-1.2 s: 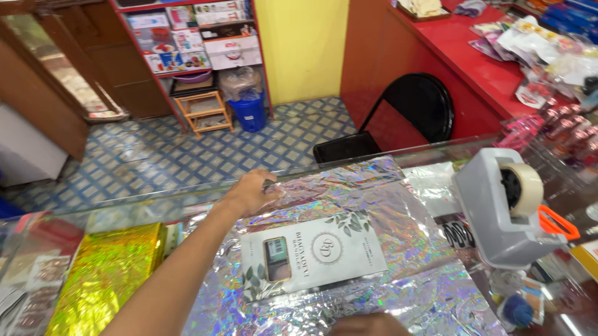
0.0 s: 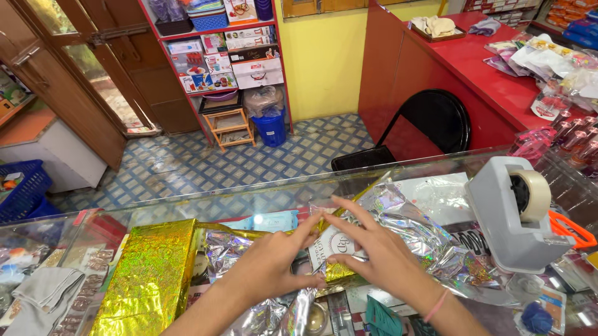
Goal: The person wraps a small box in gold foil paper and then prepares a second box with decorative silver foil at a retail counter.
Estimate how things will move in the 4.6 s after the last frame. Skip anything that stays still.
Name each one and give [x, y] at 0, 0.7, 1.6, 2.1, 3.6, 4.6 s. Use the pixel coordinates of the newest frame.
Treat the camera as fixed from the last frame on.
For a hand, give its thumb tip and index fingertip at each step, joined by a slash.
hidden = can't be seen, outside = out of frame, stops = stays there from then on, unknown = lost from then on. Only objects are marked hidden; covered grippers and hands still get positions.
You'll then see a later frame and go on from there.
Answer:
white Bhagyadevi bangles box: [322, 248] [322, 248] [332, 243] [329, 245] [334, 253] [334, 252]
left hand: [324, 287]/[322, 209] [311, 248]/[313, 209] [280, 265]/[263, 245] [289, 285]/[265, 247] [312, 273]/[303, 257] [300, 216]/[294, 209]
right hand: [333, 260]/[326, 222] [350, 295]/[342, 274] [397, 234]/[391, 236] [401, 218]/[383, 231] [356, 253]/[347, 242] [328, 221]/[338, 191]

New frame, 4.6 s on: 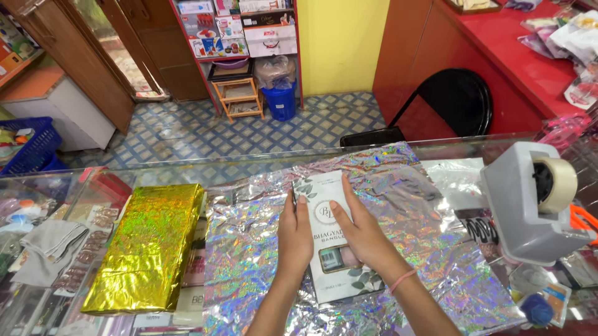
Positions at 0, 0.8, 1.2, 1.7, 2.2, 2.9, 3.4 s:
white Bhagyadevi bangles box: [335, 235] [343, 241] [345, 237] [344, 237] [346, 239] stops
left hand: [302, 195]/[296, 187] [311, 209]/[302, 196] [311, 219]/[306, 208] [311, 219]/[306, 207] [310, 222]/[309, 213] [312, 221]/[310, 213] [296, 223]/[295, 214]
right hand: [331, 203]/[344, 172] [364, 215]/[351, 224] [368, 222]/[354, 232] [368, 224]/[356, 236] [369, 226]/[364, 231] [372, 225]/[362, 232] [372, 227]/[366, 223]

